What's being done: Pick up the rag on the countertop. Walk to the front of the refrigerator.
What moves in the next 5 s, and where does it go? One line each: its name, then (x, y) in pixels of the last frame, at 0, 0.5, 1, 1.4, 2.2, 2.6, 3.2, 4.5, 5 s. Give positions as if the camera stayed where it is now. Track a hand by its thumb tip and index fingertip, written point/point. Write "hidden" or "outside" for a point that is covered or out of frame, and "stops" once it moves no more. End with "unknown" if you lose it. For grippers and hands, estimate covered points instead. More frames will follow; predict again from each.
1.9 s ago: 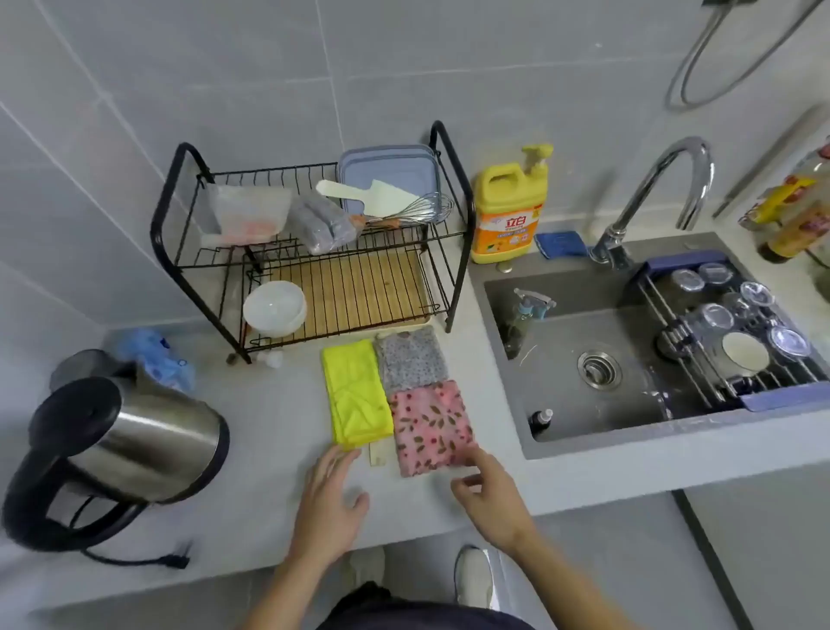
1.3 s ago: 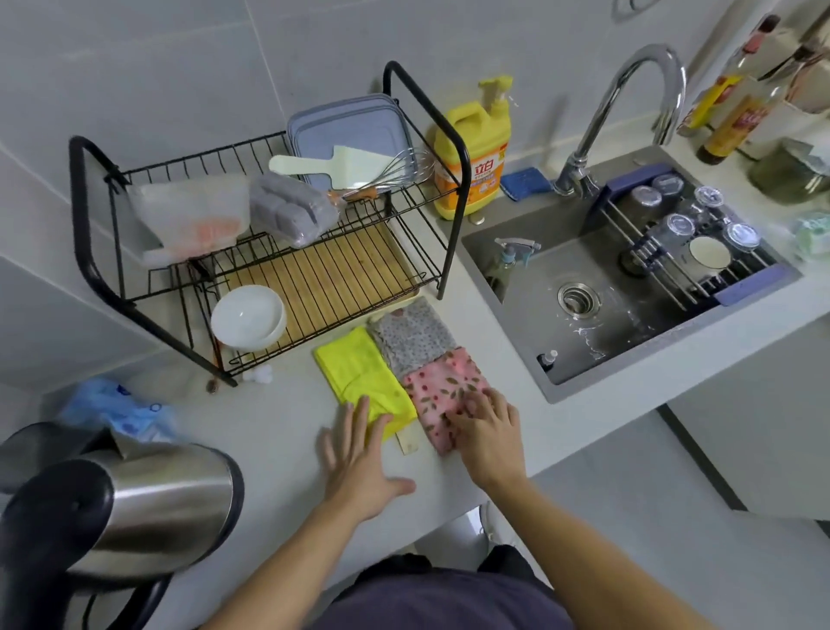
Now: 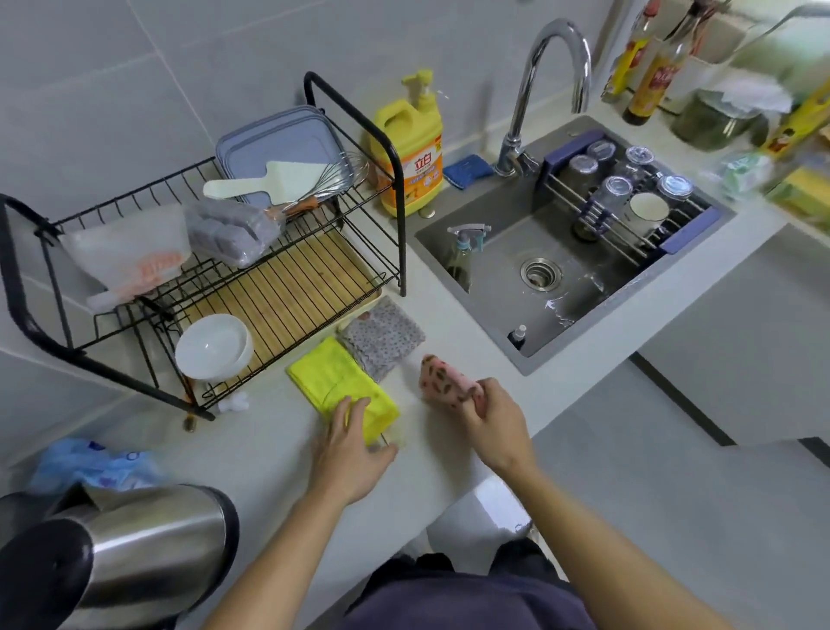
pink patterned rag: (449, 384) (710, 447) outside outside outside outside outside hidden hidden
left hand: (396, 445)/(366, 399) (537, 359)/(547, 354) (819, 357)/(827, 356) outside outside outside outside unknown
right hand: (464, 397)/(471, 402) (717, 415)/(704, 422) outside outside outside outside outside unknown

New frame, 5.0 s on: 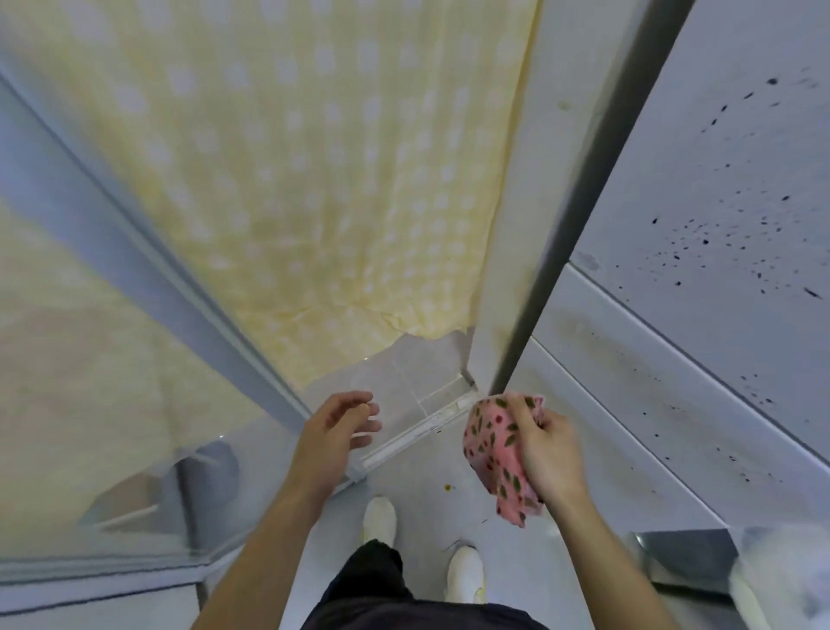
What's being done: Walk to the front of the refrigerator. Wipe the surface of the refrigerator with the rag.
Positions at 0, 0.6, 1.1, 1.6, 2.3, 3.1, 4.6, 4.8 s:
pink patterned rag: (499, 453) (580, 431) (692, 401) (746, 189) outside outside outside outside
left hand: (358, 411)/(369, 405) (473, 313)/(483, 313) (583, 292)/(601, 289) outside outside outside outside outside
right hand: (512, 392)/(506, 436) (600, 393)/(587, 413) (724, 367)/(704, 379) outside/(804, 149) outside unknown

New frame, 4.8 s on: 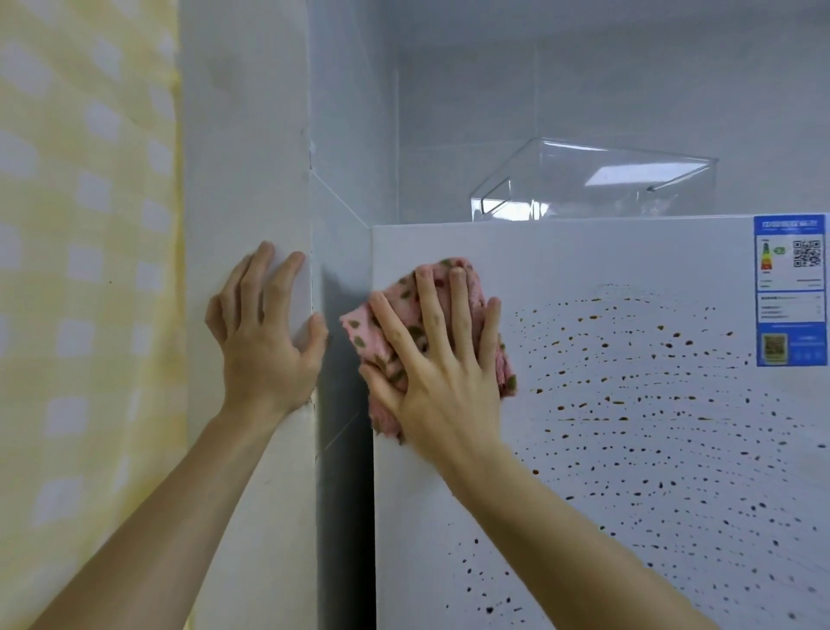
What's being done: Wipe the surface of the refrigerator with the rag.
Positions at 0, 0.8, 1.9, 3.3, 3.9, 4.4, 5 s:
pink patterned rag: (427, 346) (502, 284) (542, 314) (684, 300) (740, 276) (807, 286) (828, 328)
left hand: (314, 313)/(292, 257) (313, 328)/(292, 268) (435, 343)/(421, 302) (486, 332)/(461, 280) (517, 329)/(495, 280) (551, 326)/(538, 279) (548, 324)/(539, 280)
right hand: (369, 356)/(386, 291) (440, 284)/(467, 218) (505, 317)/(528, 255) (635, 297)/(674, 235) (691, 272)/(731, 211) (758, 277)/(804, 216) (777, 323)/(817, 264)

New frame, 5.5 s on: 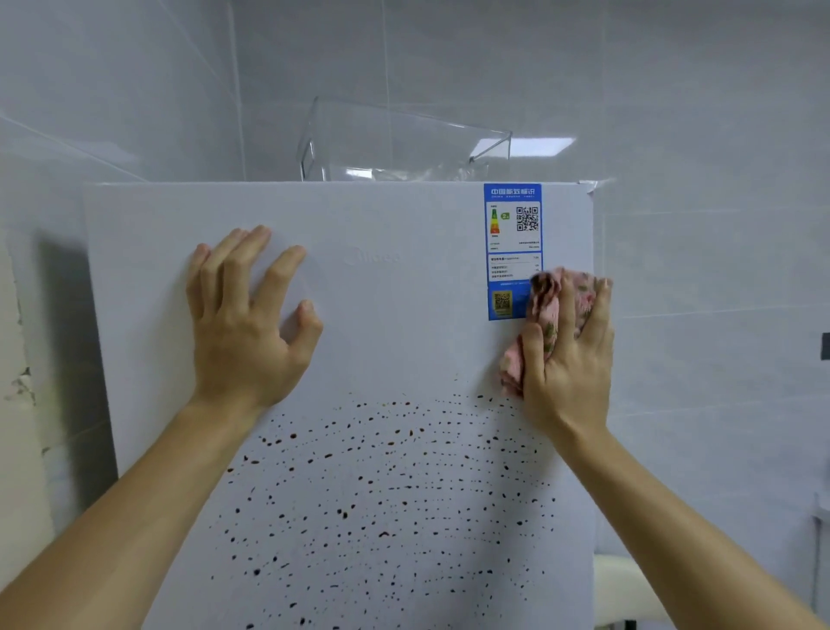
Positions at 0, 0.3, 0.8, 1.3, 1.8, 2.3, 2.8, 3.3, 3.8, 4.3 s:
pink patterned rag: (552, 325) (527, 289) (408, 362) (344, 364) (301, 368) (305, 257) (262, 333) (188, 435) (149, 400) (153, 394)
left hand: (299, 291)/(287, 244) (284, 292)/(284, 244) (274, 297)/(283, 246) (206, 311)/(204, 250) (197, 317)/(195, 256) (159, 329)/(163, 267) (138, 346)/(146, 282) (75, 353)/(68, 288) (69, 384)/(6, 311) (56, 396)/outside
right hand: (535, 317)/(568, 272) (501, 276)/(526, 227) (413, 352)/(403, 303) (317, 368)/(307, 313) (295, 357)/(268, 313) (320, 243)/(317, 188) (272, 305)/(255, 287) (191, 421)/(168, 409) (168, 384)/(133, 346) (193, 383)/(133, 364)

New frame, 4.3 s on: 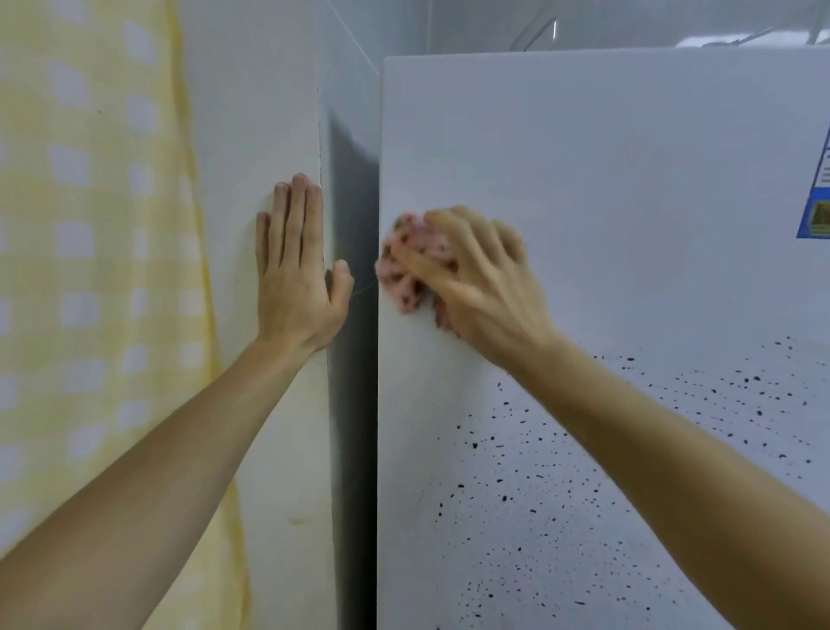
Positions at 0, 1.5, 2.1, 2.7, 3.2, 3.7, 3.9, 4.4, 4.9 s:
pink patterned rag: (423, 266) (511, 232) (613, 220) (583, 322) (601, 400) (656, 309) (639, 383) (745, 277) (829, 284)
left hand: (333, 261)/(302, 187) (391, 277)/(390, 213) (445, 289)/(444, 229) (477, 287)/(479, 223) (491, 290)/(502, 229) (524, 288)/(536, 224) (523, 287)/(538, 223) (543, 296)/(559, 235) (609, 314)/(628, 252)
right hand: (456, 262)/(409, 236) (548, 244)/(519, 190) (637, 231)/(632, 173) (606, 326)/(582, 286) (600, 405)/(589, 372) (633, 324)/(630, 282) (616, 386)/(601, 354) (762, 271)/(759, 221) outside

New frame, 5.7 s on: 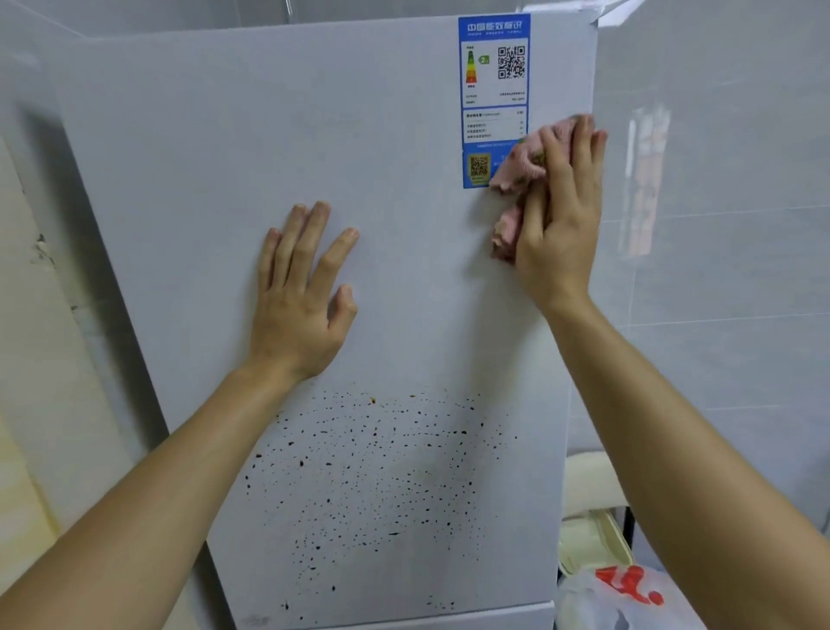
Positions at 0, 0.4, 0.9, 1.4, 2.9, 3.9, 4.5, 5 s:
pink patterned rag: (534, 182) (495, 326) (396, 309) (386, 148) (203, 210) (254, 359) (344, 346) (473, 276)
left hand: (338, 278)/(344, 221) (336, 279)/(342, 220) (254, 266)/(245, 206) (213, 270)/(198, 212) (147, 280)/(119, 227) (191, 300)/(174, 243) (262, 298)/(245, 236) (328, 294)/(281, 235)
right hand: (543, 185)/(547, 133) (502, 324)/(484, 284) (406, 315)/(392, 283) (381, 151)/(398, 98) (221, 242)/(207, 175) (289, 360)/(245, 327) (365, 351)/(338, 318) (483, 298)/(481, 242)

